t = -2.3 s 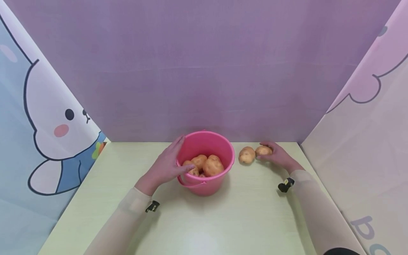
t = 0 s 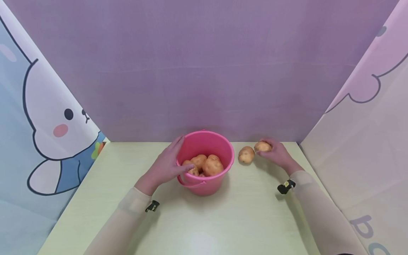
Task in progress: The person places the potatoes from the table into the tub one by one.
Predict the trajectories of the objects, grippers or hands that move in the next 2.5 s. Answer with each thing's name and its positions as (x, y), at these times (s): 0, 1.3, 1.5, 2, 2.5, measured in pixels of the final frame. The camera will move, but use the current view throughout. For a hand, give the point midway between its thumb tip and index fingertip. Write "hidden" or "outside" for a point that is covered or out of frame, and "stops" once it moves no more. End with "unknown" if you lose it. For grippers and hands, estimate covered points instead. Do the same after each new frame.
oblong tan potato: (263, 147) (252, 140) (251, 139) (248, 136) (242, 134)
right hand: (257, 148) (246, 142) (244, 141) (240, 138) (234, 136)

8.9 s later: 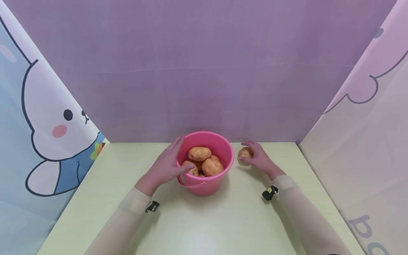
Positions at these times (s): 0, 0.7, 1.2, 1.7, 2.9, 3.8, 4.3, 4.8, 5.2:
round tan potato: (245, 156) (244, 155) (245, 155) (244, 154) (247, 148) (247, 142) (236, 138) (226, 139) (215, 144)
right hand: (239, 152) (237, 155) (238, 155) (237, 154) (238, 150) (238, 142) (229, 141) (219, 143) (211, 149)

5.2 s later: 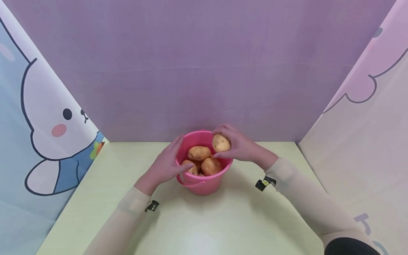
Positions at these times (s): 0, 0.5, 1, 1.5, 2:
round tan potato: (221, 143) (212, 149) (206, 153) (203, 157) (202, 158)
right hand: (212, 148) (202, 154) (197, 159) (195, 162) (193, 164)

